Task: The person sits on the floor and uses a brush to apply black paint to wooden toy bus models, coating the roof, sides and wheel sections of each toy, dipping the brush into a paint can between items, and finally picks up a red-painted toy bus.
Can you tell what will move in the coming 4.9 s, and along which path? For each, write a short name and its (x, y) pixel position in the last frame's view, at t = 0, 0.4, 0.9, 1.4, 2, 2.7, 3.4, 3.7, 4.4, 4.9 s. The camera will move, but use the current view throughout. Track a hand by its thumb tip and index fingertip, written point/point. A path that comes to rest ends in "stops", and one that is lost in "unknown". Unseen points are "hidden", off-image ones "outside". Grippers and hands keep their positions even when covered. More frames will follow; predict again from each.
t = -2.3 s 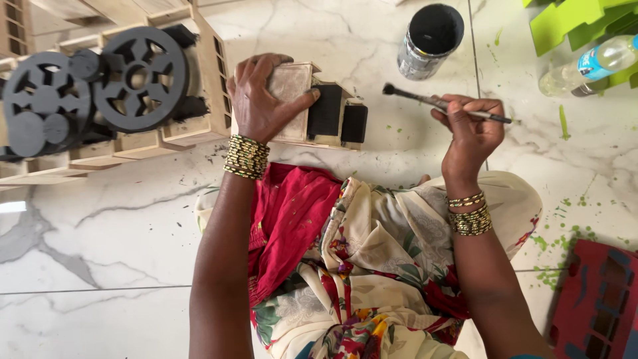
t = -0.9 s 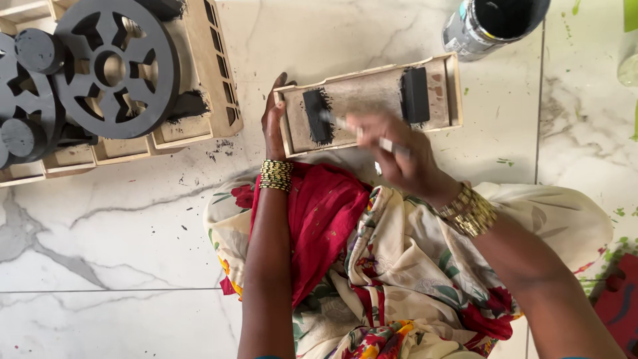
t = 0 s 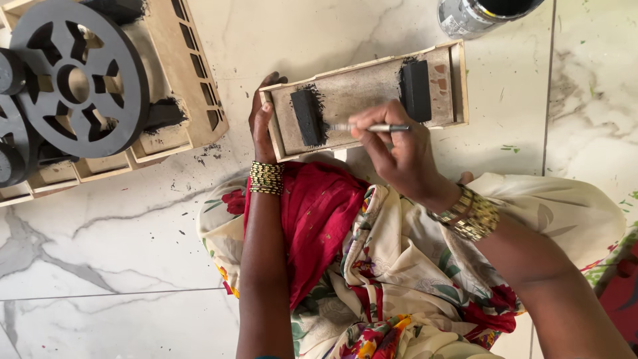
unpainted wooden toy bus with black wheel blocks: (364, 100) (363, 101) (364, 100) (366, 101) (367, 101) (363, 97) (361, 125) (344, 131) (340, 130) (323, 93)
paintbrush: (365, 128) (380, 103) (376, 122) (357, 171) (373, 134) (434, 124) (448, 237) (369, 210) (370, 212) (497, 165)
left hand: (267, 104)/(273, 76) (268, 106)/(272, 77) (267, 106)/(272, 77) (270, 105)/(274, 77) (270, 105)/(276, 76) (282, 98)/(265, 71) (298, 138)/(290, 124) (299, 146)/(300, 137) (297, 140)/(293, 130) (242, 103)/(215, 84)
right hand: (358, 127)/(365, 124) (371, 106)/(379, 101) (369, 123)/(377, 119) (363, 173)/(358, 175) (368, 136)/(372, 139) (431, 128)/(447, 121) (448, 240)/(464, 243) (371, 211)/(372, 216) (368, 212)/(366, 221) (503, 160)/(527, 167)

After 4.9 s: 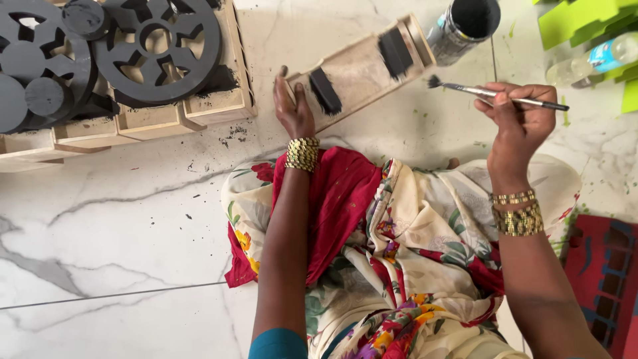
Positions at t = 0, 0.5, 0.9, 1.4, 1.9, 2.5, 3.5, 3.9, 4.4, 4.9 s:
unpainted wooden toy bus with black wheel blocks: (357, 74) (351, 73) (359, 80) (337, 61) (297, 26) (298, 32) stops
paintbrush: (496, 95) (480, 110) (475, 114) (468, 112) (463, 109) (414, 136) (354, 130) (357, 128) (352, 127) (360, 125)
red and blue toy bus: (605, 281) (605, 281) (605, 281) (605, 281) (605, 281) (605, 281) (605, 281) (605, 281) (562, 151) (533, 115)
left hand: (295, 73)/(277, 55) (304, 89)/(275, 104) (343, 130)/(335, 123) (338, 112)/(314, 107) (315, 48)/(301, 57) (389, 130)/(398, 123) (347, 122)/(352, 121) (350, 124)/(354, 122) (346, 118)/(348, 117) (359, 114)/(360, 111)
right hand: (501, 88)/(515, 93) (488, 101)/(500, 103) (483, 107)/(493, 108) (476, 108)/(486, 108) (471, 100)/(480, 99) (420, 136)/(427, 133) (562, 261)/(582, 255) (556, 257)/(584, 251) (543, 150)/(595, 114) (486, 122)/(525, 45)

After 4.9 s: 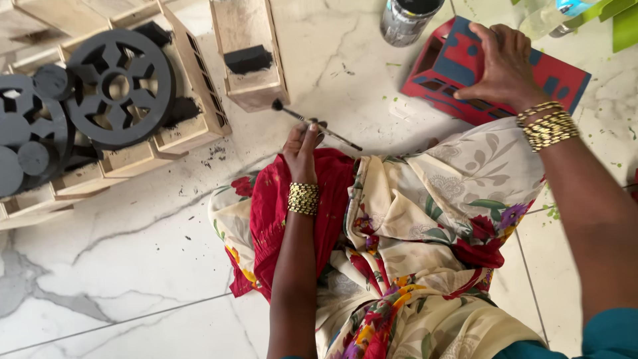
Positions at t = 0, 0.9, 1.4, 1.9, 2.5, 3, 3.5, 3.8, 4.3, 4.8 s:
paintbrush: (317, 127) (274, 140) (276, 136) (276, 134) (288, 130) (292, 129) (303, 130) stops
red and blue toy bus: (498, 80) (436, 74) (435, 63) (511, 67) (571, 78) outside stops
red and blue toy bus: hidden (571, 186) (571, 186) (571, 186) (571, 186) (571, 186) (571, 186) outside (634, 289) (569, 117)
left hand: (312, 117)/(315, 113) (264, 137)/(265, 134) (269, 133)/(267, 130) (272, 127)/(271, 126) (283, 120)/(284, 120) (287, 119)/(287, 117) (295, 117)/(293, 115) (299, 115)/(299, 115) (299, 108)/(298, 108) (297, 109)/(295, 109)
right hand: (447, 98)/(464, 13) (472, 61)/(450, 40) (479, 72)/(490, 19) (489, 87)/(521, 24) unknown

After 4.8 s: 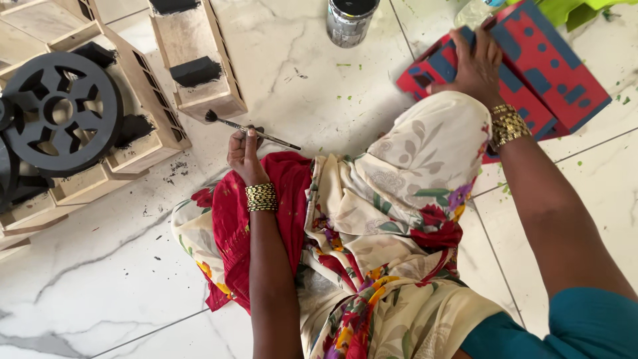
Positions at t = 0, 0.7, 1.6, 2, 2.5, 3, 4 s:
paintbrush: (253, 132) (254, 147) (274, 131) (269, 137) (249, 146) (254, 151) (255, 146)
red and blue toy bus: (478, 95) (502, 101) (509, 95) (505, 95) (539, 114) (488, 182) (399, 193)
left hand: (246, 115)/(245, 115) (249, 131)/(247, 129) (272, 120)/(269, 118) (268, 122)/(265, 120) (242, 125)/(244, 124) (248, 130)/(249, 129) (248, 124)/(248, 123)
right hand: (420, 83)/(447, 18) (451, 69)/(508, 7) (451, 55)/(487, 21) (462, 83)/(534, 36) (516, 119)/(596, 65) (484, 164)/(456, 129) (453, 147)/(424, 152)

